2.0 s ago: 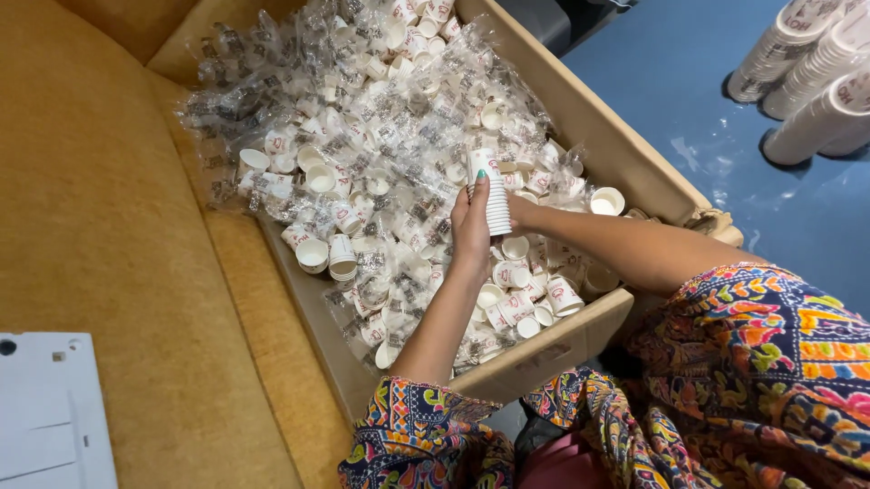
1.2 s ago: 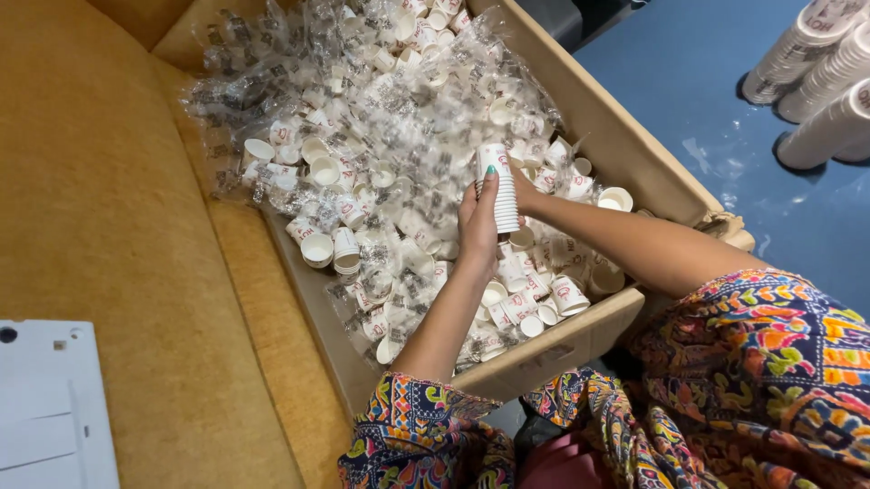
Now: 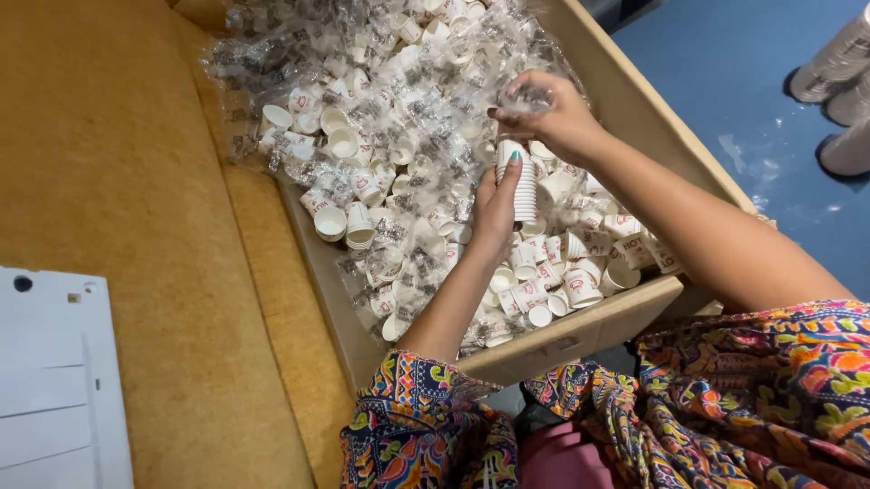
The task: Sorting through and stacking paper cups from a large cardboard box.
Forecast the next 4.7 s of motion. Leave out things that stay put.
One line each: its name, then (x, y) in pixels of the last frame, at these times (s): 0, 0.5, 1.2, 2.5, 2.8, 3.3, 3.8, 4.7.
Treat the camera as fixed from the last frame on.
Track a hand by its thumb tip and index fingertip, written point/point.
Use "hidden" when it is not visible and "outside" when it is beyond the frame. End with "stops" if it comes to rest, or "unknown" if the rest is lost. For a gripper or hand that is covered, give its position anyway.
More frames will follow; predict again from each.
tall stack of white paper cups: (518, 181) (505, 167) (515, 170) (502, 166) (508, 165) (524, 175) (498, 164) (504, 166)
white paper cup: hidden hidden hidden hidden hidden (514, 106) (487, 125) hidden
left hand: (517, 158)/(527, 167) (496, 147)/(508, 154) (503, 150)/(517, 153) (490, 148)/(505, 151) (496, 149)/(511, 154) (518, 159)/(525, 160) (492, 156)/(473, 131) (493, 159)/(482, 138)
right hand: (509, 117)/(506, 88) (548, 105)/(542, 43) (536, 153)/(536, 156) (509, 183)/(512, 164) (508, 181)/(517, 178) (519, 102)/(511, 82) (517, 124)/(517, 129) (527, 170)/(521, 154)

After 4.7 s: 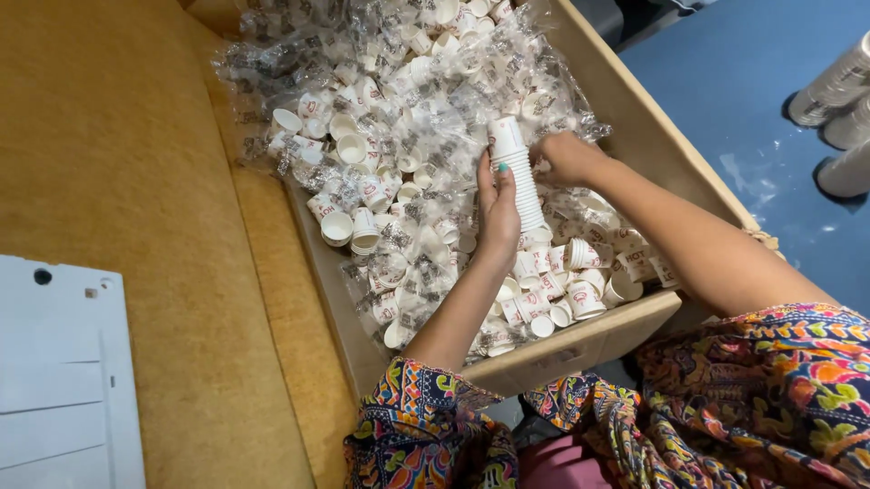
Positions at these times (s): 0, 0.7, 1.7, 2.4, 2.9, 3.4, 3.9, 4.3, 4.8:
tall stack of white paper cups: (517, 177) (521, 174) (514, 172) (537, 181) (533, 176) (540, 155) outside outside outside
white paper cup: hidden (551, 125) (505, 131) hidden hidden hidden hidden hidden hidden
white paper cup: hidden hidden hidden (550, 113) (532, 129) (537, 111) hidden hidden hidden
left hand: (506, 169)/(494, 148) (510, 167)/(497, 145) (503, 169)/(489, 142) (528, 174)/(516, 145) (531, 174)/(511, 148) (519, 165)/(504, 132) (530, 173)/(518, 162) (602, 236)/(618, 217) (600, 218)/(594, 207)
right hand: (536, 181)/(530, 165) (554, 153)/(538, 121) (550, 222)/(535, 214) (564, 135)/(522, 108) (557, 146)/(498, 98) (545, 212)/(551, 82) (795, 199)/outside (838, 245)/outside outside

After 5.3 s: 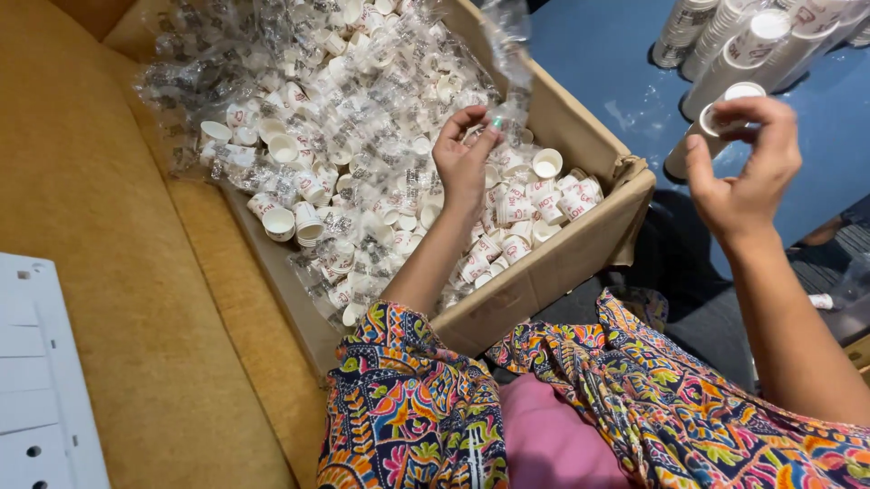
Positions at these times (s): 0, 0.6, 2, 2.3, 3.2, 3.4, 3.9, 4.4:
tall stack of white paper cups: (710, 132) (710, 132) (710, 132) (710, 132) (749, 115) (763, 105) (750, 166) (723, 166)
clear plastic sleeve: (507, 65) (578, 187) (731, 98) (735, 100) (760, 95) (776, 87) (749, 167) (728, 162)
left hand: (491, 126)/(480, 110) (578, 147)/(586, 119) (686, 119)/(680, 123) (688, 135)/(679, 132) (711, 107)/(715, 106) (724, 104)/(732, 97) (752, 93)/(771, 85) (774, 119)/(775, 126)
right hand: (702, 142)/(733, 119) (627, 122)/(603, 125) (751, 128)/(745, 121) (749, 131)/(749, 135) (792, 109)/(775, 97) (821, 114)/(790, 105) (851, 102)/(813, 112) (844, 81)/(821, 105)

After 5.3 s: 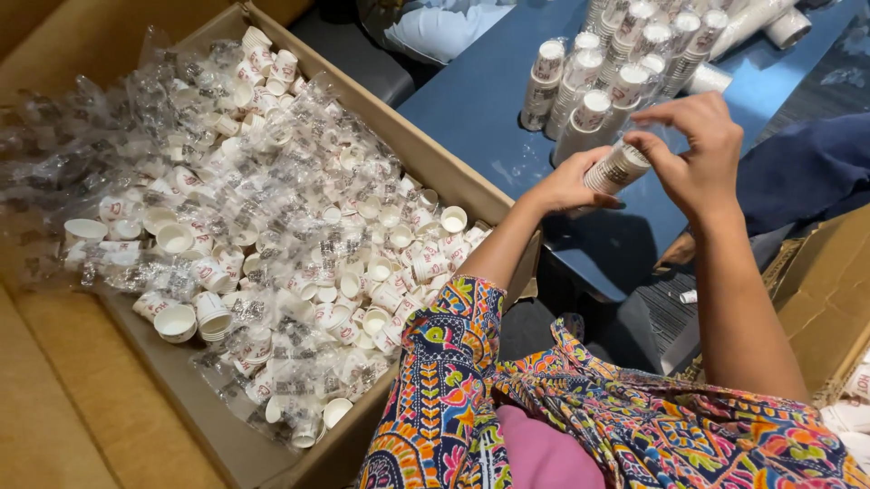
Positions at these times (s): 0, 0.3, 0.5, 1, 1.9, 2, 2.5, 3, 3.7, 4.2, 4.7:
tall stack of white paper cups: (614, 173) (618, 164) (607, 173) (584, 186) (587, 183) (584, 175) (661, 140) (587, 164) stops
clear plastic sleeve: (620, 167) (629, 154) (609, 170) (584, 186) (587, 186) (584, 178) (661, 141) (587, 164) stops
left hand: (615, 209)/(629, 162) (614, 206)/(627, 157) (610, 207)/(622, 160) (603, 163)/(597, 130) (579, 125)/(571, 150) (571, 121)/(568, 143) (577, 139)/(575, 155) (552, 125)/(551, 132) (293, 242)/(300, 239) (347, 262)/(346, 261) (327, 245)/(329, 237)
right hand: (636, 131)/(649, 119) (630, 158)/(687, 86) (625, 155)/(629, 142) (609, 156)/(610, 151) (618, 191)/(638, 144) (616, 188)/(639, 147) (620, 154)/(650, 143) (600, 173)/(642, 163) (435, 162)/(446, 150) (405, 280)/(393, 259) (331, 237)/(332, 217)

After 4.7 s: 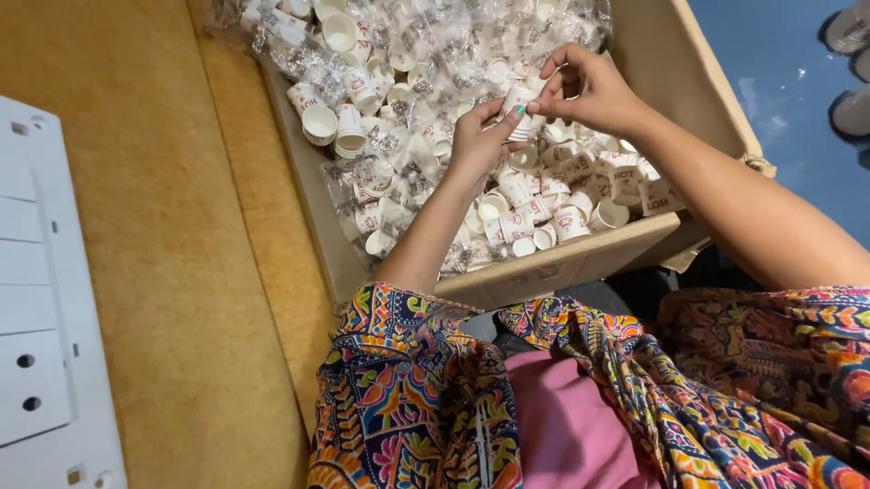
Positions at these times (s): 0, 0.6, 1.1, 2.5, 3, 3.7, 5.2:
short stack of white paper cups: (521, 113) (512, 103) (514, 96) (487, 103) (505, 128) (466, 98) (489, 86)
left hand: (519, 112)/(520, 102) (506, 98)/(505, 91) (498, 88)/(501, 79) (485, 91)/(484, 85) (504, 116)/(509, 103) (459, 91)/(463, 82) (479, 76)/(475, 65)
right hand: (535, 107)/(545, 81) (538, 144)/(548, 134) (536, 133)/(550, 125) (535, 139)/(531, 126) (532, 153)/(521, 118) (564, 108)/(546, 86) (558, 58)/(562, 45)

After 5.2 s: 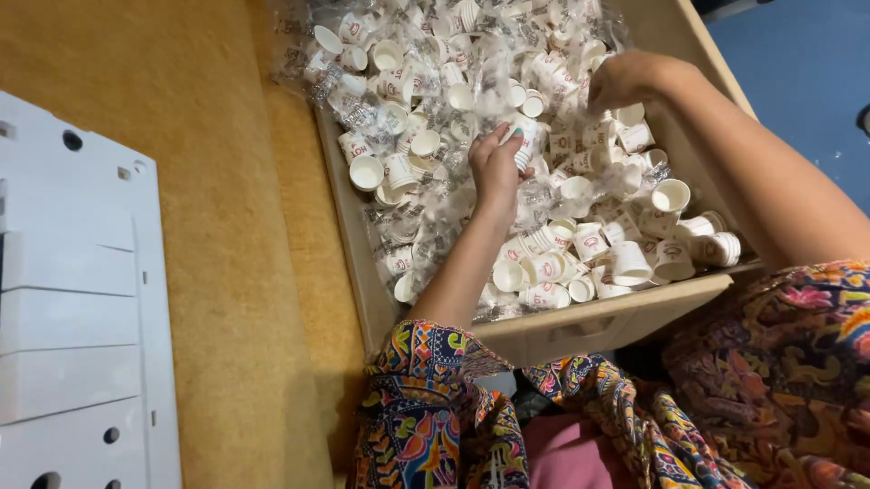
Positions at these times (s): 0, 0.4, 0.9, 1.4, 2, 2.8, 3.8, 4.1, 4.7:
short stack of white paper cups: (523, 141) (529, 154) (534, 149) (541, 148) (546, 144) stops
white paper cup: hidden hidden (585, 135) (592, 102) (554, 128) hidden hidden hidden hidden
few nested white paper cups: hidden hidden hidden hidden hidden hidden (595, 134) (610, 75) (558, 127)
left hand: (515, 132)/(511, 121) (523, 143)/(525, 129) (519, 127)/(534, 124) (523, 129)/(539, 122) (530, 129)/(541, 126) (548, 138)/(557, 144) (549, 138)/(554, 134) (555, 144)/(558, 142) (548, 131)/(558, 136)
right hand: (589, 118)/(592, 106) (578, 155)/(566, 128) (575, 151)/(576, 138) (583, 115)/(592, 67) (577, 147)/(575, 117) (567, 136)/(560, 106) (596, 144)/(588, 112) (609, 90)/(608, 55) (571, 131)/(560, 104)

